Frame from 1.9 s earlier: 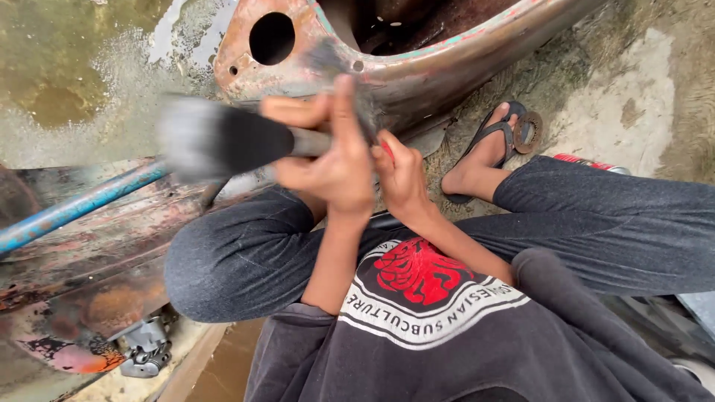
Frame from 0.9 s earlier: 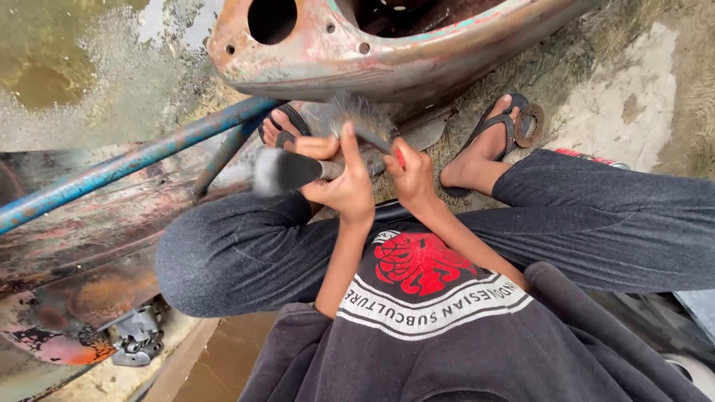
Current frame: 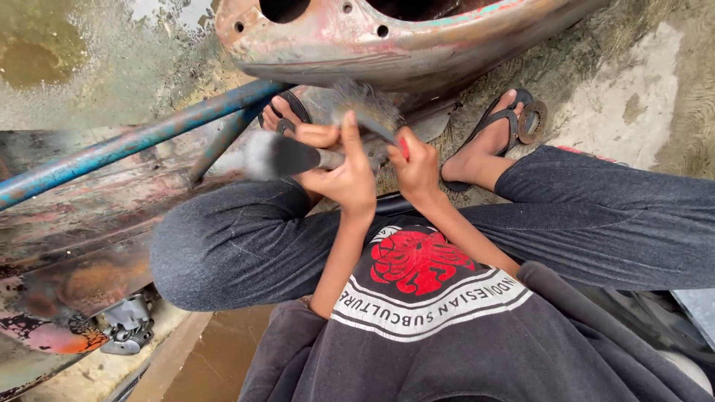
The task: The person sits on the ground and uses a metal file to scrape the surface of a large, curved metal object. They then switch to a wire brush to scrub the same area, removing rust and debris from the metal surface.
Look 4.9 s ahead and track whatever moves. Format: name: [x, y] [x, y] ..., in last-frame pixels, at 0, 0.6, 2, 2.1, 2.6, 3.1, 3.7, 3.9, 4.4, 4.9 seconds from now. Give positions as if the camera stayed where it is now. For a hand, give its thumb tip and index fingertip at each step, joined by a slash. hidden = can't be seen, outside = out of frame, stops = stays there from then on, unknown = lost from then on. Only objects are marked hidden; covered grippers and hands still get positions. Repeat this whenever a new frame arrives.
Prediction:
metal scraper with silver tube handle: [317, 159] [355, 157] [372, 131] [398, 147] [397, 162] [369, 165] [295, 131] [291, 161] [278, 188] [125, 300]
wire brush with red handle: [385, 134] [407, 122] [419, 86] [417, 84] [413, 112] [394, 129] [369, 80] [377, 110] [355, 146] [355, 119]
left hand: [351, 108]/[341, 140] [394, 95]/[385, 125] [421, 51]/[410, 80] [434, 78]/[430, 101] [431, 104]/[426, 127] [396, 121]/[391, 139] [356, 71]/[342, 93] [356, 106]/[336, 124] [282, 167]/[308, 168] [91, 322]/[119, 236]
right hand: [392, 146]/[399, 151] [410, 139]/[417, 149] [429, 114]/[419, 142] [415, 128]/[400, 147] [421, 146]/[410, 160] [398, 142]/[394, 151] [384, 119]/[386, 137] [388, 135]/[391, 150] [368, 158]/[389, 167] [406, 142]/[380, 123]

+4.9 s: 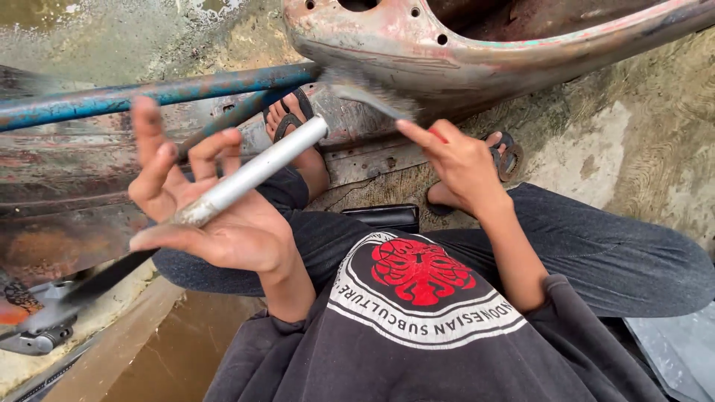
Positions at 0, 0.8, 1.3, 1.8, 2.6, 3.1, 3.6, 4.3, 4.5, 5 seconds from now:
metal scraper with silver tube handle: [173, 229] [187, 221] [204, 189] [250, 167] [322, 135] [429, 155] [431, 152] [422, 138] [421, 140] [411, 139]
wire brush with red handle: [391, 112] [626, 140] [610, 128] [401, 198] [379, 179] stops
left hand: [139, 243]/[176, 161] [151, 226]/[171, 175] [172, 196]/[187, 119] [244, 153]/[260, 85] [333, 125]/[338, 72] [275, 232]/[258, 125] [338, 117]/[277, 56] [392, 103]/[334, 46] [392, 102]/[336, 46] [384, 97]/[336, 53]
right hand: [426, 145]/[409, 122] [611, 142]/[651, 133] [586, 133]/[631, 128] [406, 210]/[415, 178] [388, 174]/[411, 113] [429, 177]/[434, 153] [438, 174]/[433, 143] [426, 160]/[427, 131] [424, 160]/[425, 131] [414, 160]/[417, 130]

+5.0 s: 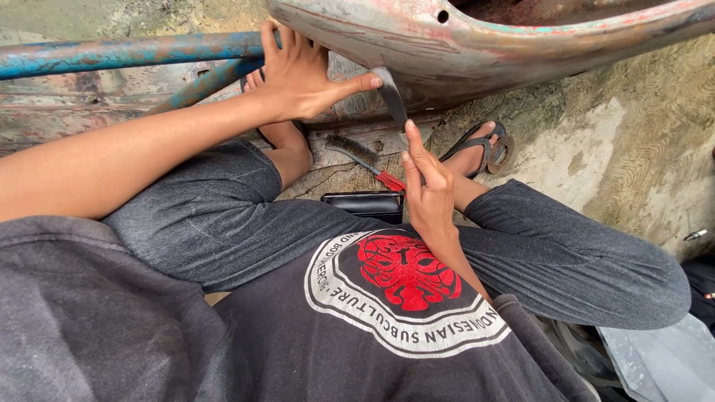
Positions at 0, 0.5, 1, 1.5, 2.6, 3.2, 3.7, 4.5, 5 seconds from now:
metal scraper with silver tube handle: [406, 134] [396, 119] [399, 135] [390, 122] [410, 126] [394, 117] [405, 129] [437, 141] [431, 217]
left hand: [379, 83]/[329, 26] [358, 74]/[336, 34] [367, 82]/[332, 24] [357, 69]/[330, 36] [372, 74]/[334, 30] [356, 66]/[341, 22] [371, 74]/[339, 23] [353, 75]/[342, 35] [414, 211]/[438, 179]
right hand: [407, 157]/[413, 125] [403, 146]/[402, 115] [402, 159]/[405, 127] [397, 145]/[397, 114] [416, 147]/[416, 119] [399, 144]/[402, 114] [411, 150]/[414, 121] [433, 157]/[430, 139] [461, 240]/[425, 209]

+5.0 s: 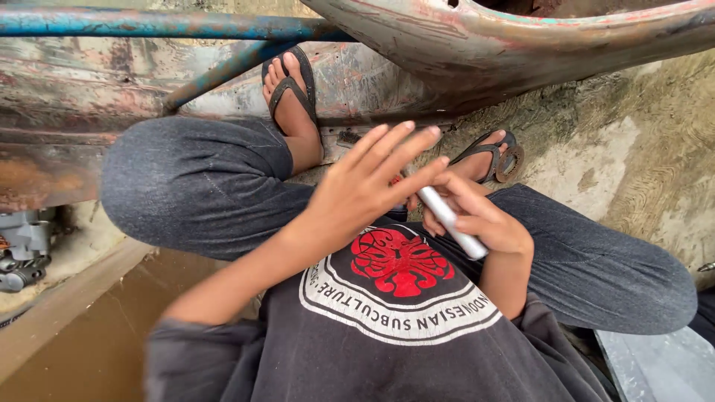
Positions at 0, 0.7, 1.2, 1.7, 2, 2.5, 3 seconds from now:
metal scraper with silver tube handle: [426, 193] [413, 144] [436, 106] [424, 83] [411, 92] [411, 80] [416, 87]
left hand: [410, 187]/[433, 152] [397, 112]/[406, 128] [410, 120]/[407, 111] [408, 74]/[389, 38] [424, 84]/[389, 42] [419, 75]/[381, 37] [407, 72]/[380, 37]
right hand: [453, 216]/[421, 187] [402, 153]/[418, 142] [449, 132]/[476, 121] [440, 104]/[466, 104] [428, 104]/[445, 112] [422, 94]/[449, 97] [424, 109]/[451, 115]

